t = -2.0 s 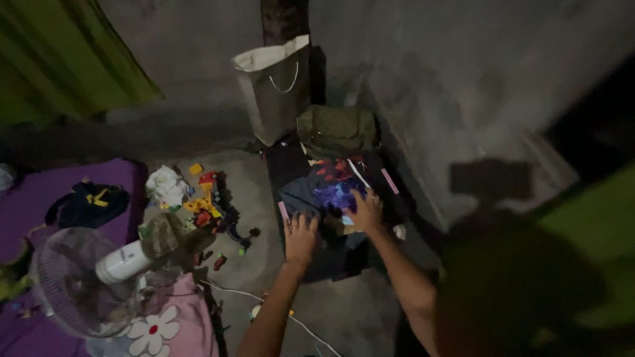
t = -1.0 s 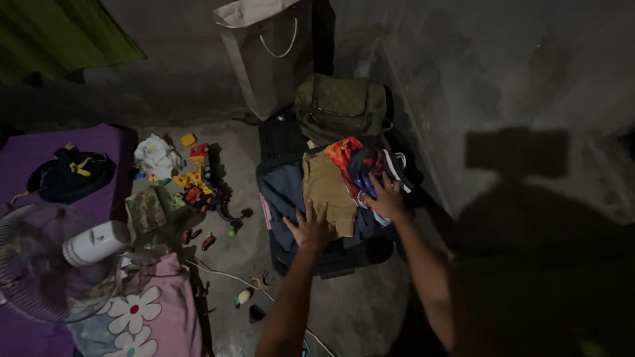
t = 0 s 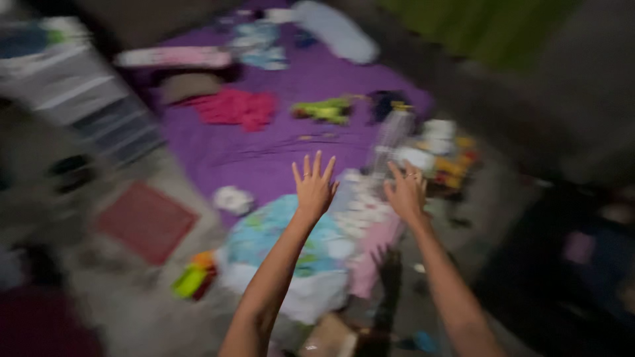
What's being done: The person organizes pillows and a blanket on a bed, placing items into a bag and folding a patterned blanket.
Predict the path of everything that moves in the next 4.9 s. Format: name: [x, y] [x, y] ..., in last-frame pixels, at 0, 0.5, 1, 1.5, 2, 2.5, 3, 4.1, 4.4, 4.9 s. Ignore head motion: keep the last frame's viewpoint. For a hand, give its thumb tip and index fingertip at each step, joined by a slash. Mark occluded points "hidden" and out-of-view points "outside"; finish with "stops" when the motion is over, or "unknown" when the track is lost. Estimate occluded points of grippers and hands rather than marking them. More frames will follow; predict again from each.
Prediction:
pink Hello Kitty pillow: [174, 57] [174, 57] [174, 57] [174, 57] [174, 57] [174, 57] [175, 49] outside outside [238, 103]
left hand: [338, 183]/[333, 157] [120, 210]/[104, 186] [85, 161]/[69, 136] [119, 83]/[115, 63] [122, 53]/[119, 36] [141, 48]/[142, 38] [162, 59]/[162, 50] [175, 41]/[175, 31] [192, 52]/[201, 72] [216, 105]/[234, 114]
right hand: [387, 184]/[390, 163] [226, 169]/[221, 152] [190, 123]/[184, 108] [200, 83]/[199, 70] [190, 68]/[190, 53] [191, 47]/[191, 41] [201, 76]/[193, 53] [206, 33]/[211, 24] [200, 59]/[215, 44] [180, 147]/[217, 145]

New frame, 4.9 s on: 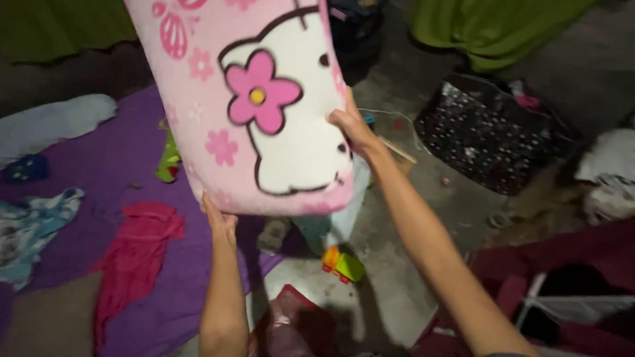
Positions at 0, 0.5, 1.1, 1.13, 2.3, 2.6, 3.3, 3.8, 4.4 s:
pink Hello Kitty pillow: [253, 99] [374, 106] [440, 58] [442, 50] outside outside outside outside outside
left hand: [202, 195]/[208, 190] [291, 145]/[267, 143] [369, 72]/[343, 70] [374, 68]/[347, 73] outside outside outside outside outside
right hand: [332, 120]/[331, 84] [416, 142]/[414, 133] [475, 99]/[470, 97] [476, 92]/[471, 89] outside outside outside outside outside

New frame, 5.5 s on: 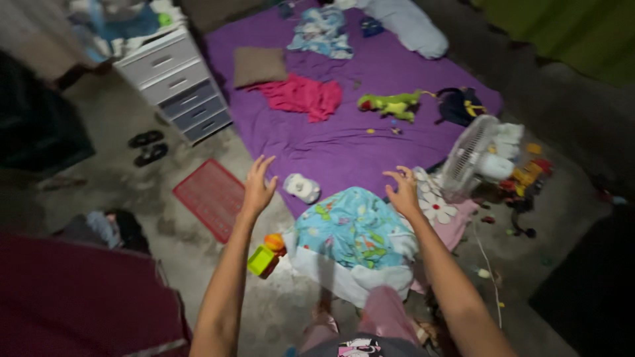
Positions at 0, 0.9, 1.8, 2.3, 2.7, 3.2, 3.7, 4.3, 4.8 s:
turquoise patterned blanket with white backing: [352, 240] [352, 240] [352, 240] [352, 240] [352, 240] [352, 240] [352, 240] [345, 219] [331, 201]
left hand: [276, 178]/[272, 157] [209, 109]/[204, 86] [282, 20]/[289, 5] [315, 89]/[329, 81] [322, 114]/[336, 107] [325, 165]/[340, 158] [328, 187]/[343, 182] [338, 200]/[351, 198] [355, 174]/[371, 153]
right hand: [388, 187]/[386, 174] [332, 108]/[329, 96] [351, 115]/[356, 106] [318, 191]/[331, 187] [321, 229]/[335, 227] [348, 256]/[369, 246] [351, 258]/[353, 246] [339, 251]/[340, 241] [362, 173]/[366, 164]

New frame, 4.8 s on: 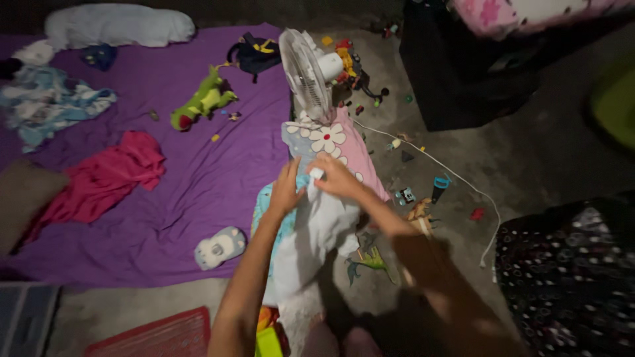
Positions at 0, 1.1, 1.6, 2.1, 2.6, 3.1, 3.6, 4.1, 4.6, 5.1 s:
turquoise patterned blanket with white backing: [306, 230] [336, 154] [412, 127] [400, 148] [378, 127] [322, 138] [324, 93] [350, 92] [369, 174] [333, 195]
left hand: [304, 188]/[297, 157] [347, 44]/[322, 7] [334, 166]/[335, 137] [297, 112]/[282, 91] [258, 89]/[239, 98] [264, 31]/[276, 34] outside outside [204, 72]/[214, 77] [138, 112]/[163, 105]
right hand: [317, 182]/[310, 171] outside outside outside outside [453, 176]/[435, 172] [329, 154]/[330, 140] [362, 146]/[381, 132] [494, 146]/[495, 127] [535, 172]/[540, 173]

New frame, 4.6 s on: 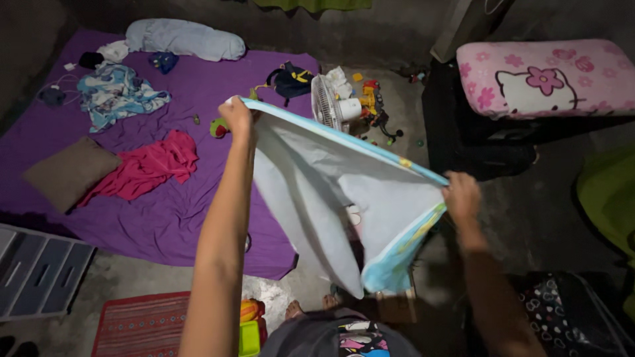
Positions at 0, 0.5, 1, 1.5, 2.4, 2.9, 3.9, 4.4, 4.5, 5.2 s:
turquoise patterned blanket with white backing: [347, 193] [318, 204] [312, 220] [286, 185] [333, 174] [314, 183] [279, 187] [301, 173] [299, 172] [316, 190]
left hand: [238, 99]/[244, 103] [188, 118]/[206, 115] [284, 132]/[287, 130] [216, 125]/[223, 120] [182, 167]/[168, 173] [177, 168]/[171, 159] [326, 167]/[316, 119] [286, 100]/[291, 81] [260, 90]/[264, 69] [309, 173]/[303, 141]
right hand: [443, 189]/[444, 175] [478, 217]/[482, 219] [378, 187]/[374, 172] [356, 162]/[358, 155] [431, 121]/[443, 117] [450, 174]/[456, 158] [342, 136]/[345, 127] [335, 192]/[344, 171] [341, 204]/[346, 188] [326, 157]/[323, 148]

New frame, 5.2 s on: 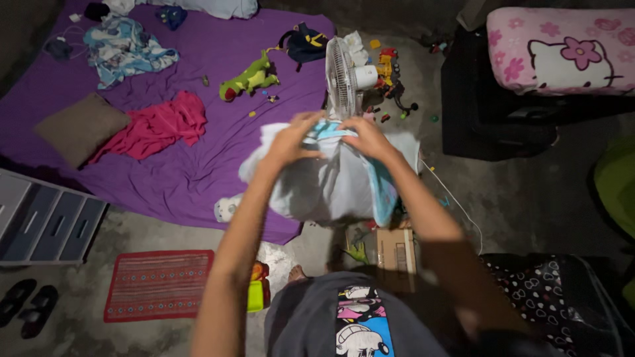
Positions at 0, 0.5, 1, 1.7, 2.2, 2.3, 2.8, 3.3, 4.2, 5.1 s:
turquoise patterned blanket with white backing: [329, 174] [334, 168] [289, 162] [311, 168] [320, 189] [316, 190] [326, 174] [306, 171] [314, 140] [307, 211]
left hand: [324, 156]/[320, 121] [331, 117]/[331, 104] [265, 99]/[260, 85] [186, 156]/[183, 124] [106, 178]/[120, 189] [136, 171]/[142, 177] [281, 164]/[270, 159] [315, 174]/[320, 156] [203, 77]/[185, 53] [202, 161]/[191, 129]
right hand: [342, 139]/[339, 130] [356, 135]/[352, 104] [367, 167]/[369, 157] [474, 120]/[473, 106] [528, 142]/[520, 128] [517, 115]/[512, 109] [368, 132]/[374, 124] [337, 165]/[327, 145] [439, 82]/[435, 67] [408, 148]/[404, 128]

